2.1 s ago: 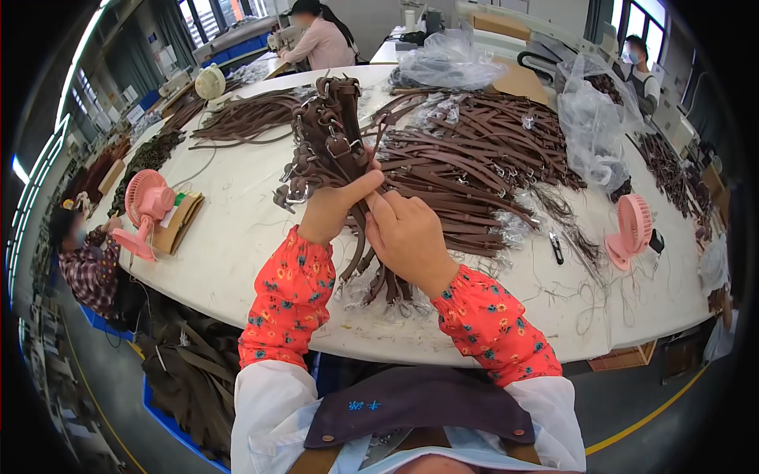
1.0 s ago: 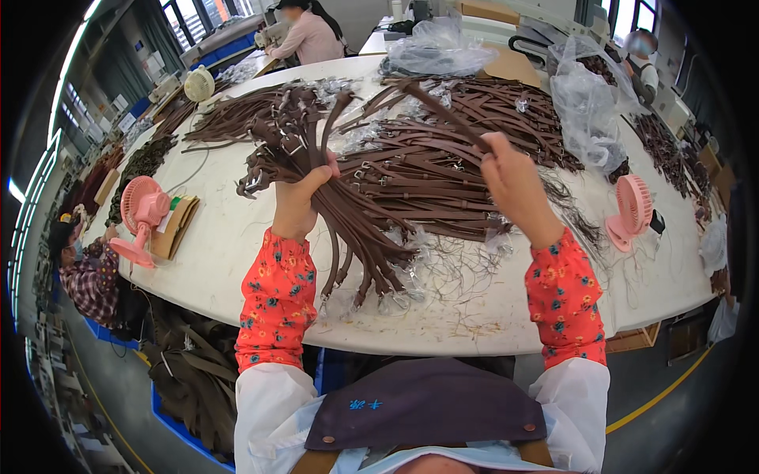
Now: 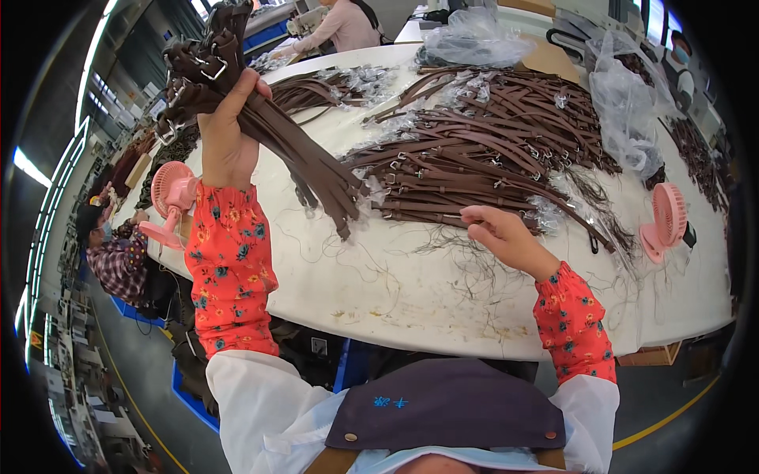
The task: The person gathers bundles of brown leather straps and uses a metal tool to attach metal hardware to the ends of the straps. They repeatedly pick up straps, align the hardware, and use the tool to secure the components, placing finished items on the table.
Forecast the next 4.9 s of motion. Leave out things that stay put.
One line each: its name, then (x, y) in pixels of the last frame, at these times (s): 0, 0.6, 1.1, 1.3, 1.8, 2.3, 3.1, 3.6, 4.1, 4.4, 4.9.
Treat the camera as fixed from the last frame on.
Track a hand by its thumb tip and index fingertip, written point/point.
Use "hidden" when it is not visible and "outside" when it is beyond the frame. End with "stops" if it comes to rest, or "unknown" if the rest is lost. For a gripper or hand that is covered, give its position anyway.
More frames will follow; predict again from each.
bundle of brown leather straps: (270, 128) (290, 106) (253, 99) (230, 127) (234, 128) (262, 206) (302, 176) stops
bundle of brown leather straps: (448, 199) (448, 199) (448, 199) (448, 199) (448, 199) (448, 199) (448, 199) (448, 199) (461, 191) (464, 199) (459, 209)
single brown leather strap: (555, 201) (555, 201) (555, 201) (555, 201) (555, 201) (555, 201) (555, 201) (574, 176) (570, 186) stops
left hand: (249, 72)/(249, 70) (221, 35)/(228, 37) (169, 56)/(173, 56) (171, 78)/(169, 79) (190, 94)/(177, 104) (229, 222)/(236, 230) (429, 275)/(443, 253) (438, 248)/(441, 232) (423, 222)/(428, 224) (428, 217)/(437, 218) (426, 221)/(438, 218)
right hand: (472, 228)/(466, 214) (403, 254)/(394, 262) (498, 230)/(496, 221) (491, 231)/(482, 211) (452, 281)/(446, 276) (455, 282)/(447, 277) (478, 208)/(477, 180) (589, 194)/(591, 191) (510, 186)/(513, 171) (481, 214)/(488, 197) (462, 219)/(471, 205)

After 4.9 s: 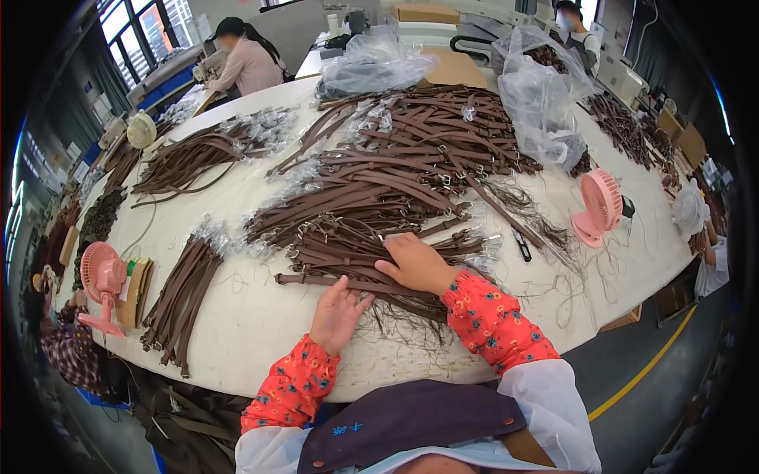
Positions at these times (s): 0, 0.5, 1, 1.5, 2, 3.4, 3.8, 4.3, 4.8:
bundle of brown leather straps: (374, 258) (376, 264) (377, 272) (375, 206) (397, 209) (410, 172) (398, 177) (389, 162) (398, 153)
left hand: (343, 277)/(355, 270) (342, 282)/(351, 274) (348, 271)/(359, 262) (386, 212)/(387, 188) (416, 196)/(408, 156) (232, 107)/(248, 102) (219, 91)/(231, 90) (249, 93)/(248, 84) (253, 80)/(263, 83)
right hand: (380, 264)/(387, 246) (369, 271)/(378, 247) (355, 280)/(367, 272) (402, 248)/(375, 191) (392, 223)/(378, 169) (541, 65)/(520, 68) (541, 81)/(524, 75) (521, 61)/(506, 66) (526, 53)/(503, 59)

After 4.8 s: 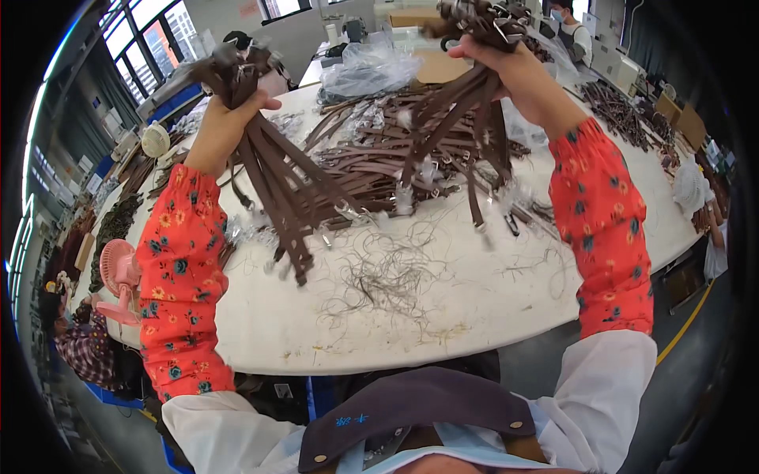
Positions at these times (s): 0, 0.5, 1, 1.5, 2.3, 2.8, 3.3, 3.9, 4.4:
bundle of brown leather straps: (368, 130) (361, 122) (356, 107) (350, 140) (297, 152) (265, 148) (257, 148) (312, 148) (320, 160)
left hand: (256, 84)/(264, 87) (264, 61)/(272, 61) (326, 53)/(354, 56) (313, 84)/(349, 70) (251, 73)/(251, 76) (225, 88)/(222, 90) (230, 101)/(230, 100) (313, 109)/(308, 102) (319, 120)/(315, 112)
right hand: (467, 38)/(454, 48) (441, 41)/(434, 59) (326, 55)/(330, 72) (284, 75)/(312, 46) (402, 213)/(358, 237) (447, 223)/(446, 240) (447, 226)/(448, 184) (358, 205)/(341, 193) (383, 194)/(389, 189)

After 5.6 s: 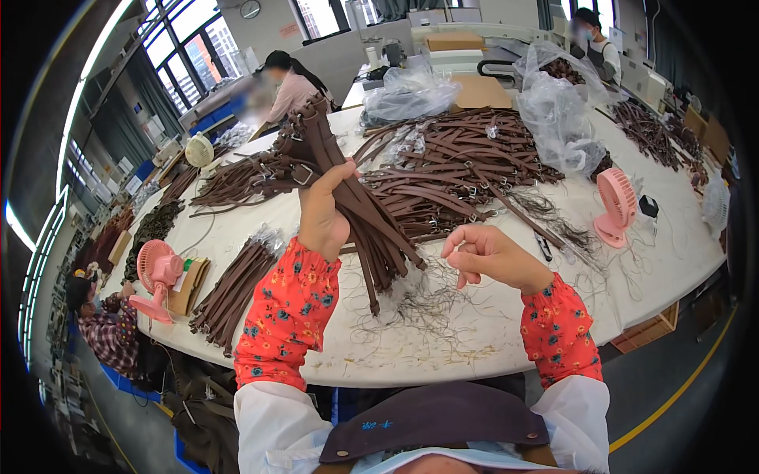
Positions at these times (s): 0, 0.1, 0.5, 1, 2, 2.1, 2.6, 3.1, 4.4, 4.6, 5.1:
bundle of brown leather straps: (350, 196) (354, 194) (353, 198) (368, 209) (333, 193) (344, 192) (405, 177) (468, 107) (446, 179) (440, 178) (431, 198)
single brown leather strap: hidden hidden (389, 219) (401, 118) (511, 240) stops
left hand: (348, 164)/(347, 158) (352, 163)/(351, 158) (350, 166)/(348, 162) (381, 196)/(379, 185) (331, 153)/(327, 149) (347, 160)/(341, 153) (364, 193)/(382, 187) (383, 264)/(381, 259) (403, 228)/(407, 214) (409, 218)/(416, 211) (410, 231)/(411, 218)
right hand: (448, 261)/(447, 260) (435, 256)/(435, 247) (406, 243)/(409, 223) (426, 111)/(424, 114) (415, 274)/(425, 200) (374, 292)/(398, 193) (421, 225)/(417, 195) (479, 131)/(463, 104) (465, 208)/(466, 194) (458, 214)/(456, 202) (458, 231)/(452, 219)

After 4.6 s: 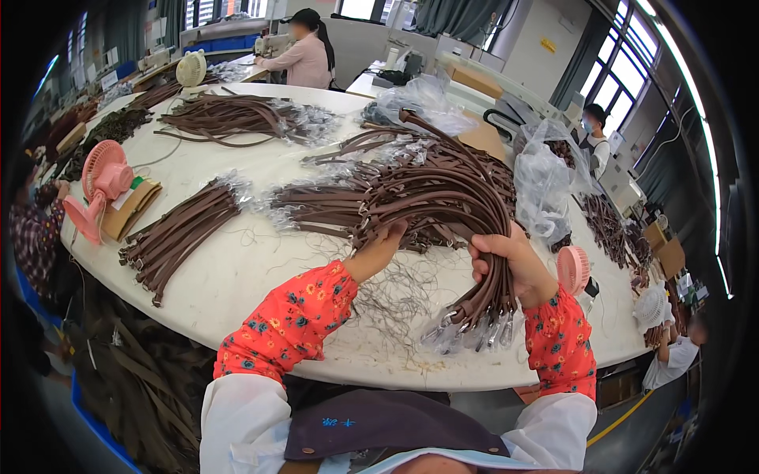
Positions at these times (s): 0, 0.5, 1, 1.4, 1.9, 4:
bundle of brown leather straps: (457, 199) (447, 213) (441, 234) (443, 231) (501, 235) (306, 136)
left hand: (403, 222)/(408, 217) (411, 235)/(412, 224) (430, 250)/(439, 250) (391, 250)/(397, 244) (299, 243)/(302, 240) (307, 146)/(316, 106)
right hand: (478, 238)/(473, 227) (474, 252)/(465, 239) (464, 267)/(452, 256) (469, 271)/(456, 256) (504, 262)/(498, 269) (460, 299)/(445, 286)

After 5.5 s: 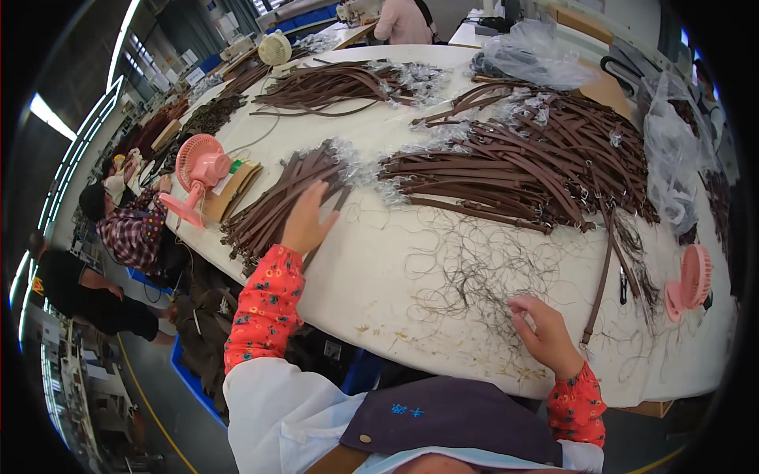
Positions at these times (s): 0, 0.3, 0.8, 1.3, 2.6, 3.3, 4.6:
single brown leather strap: (602, 278) (602, 278) (602, 278) (602, 278) (602, 278) (626, 275) (616, 270)
clump of loose thread scraps: (480, 282) (480, 282) (531, 304) (537, 309) (593, 303) (591, 307) hidden
slim silver metal tool: (648, 314) (648, 314) (648, 314) (635, 311) (649, 302) (616, 320) hidden
left hand: (336, 216)/(321, 181) (415, 248)/(396, 212) (510, 312)/(531, 280) (535, 324)/(547, 281) (593, 298)/(605, 286) (618, 250)/(622, 251) (588, 256)/(591, 234)
right hand: (521, 318)/(519, 300) (535, 326)/(531, 315) (605, 326)/(604, 316) (631, 311)/(633, 304) (641, 313)/(641, 307) (620, 333)/(625, 325) (610, 308)/(612, 294)

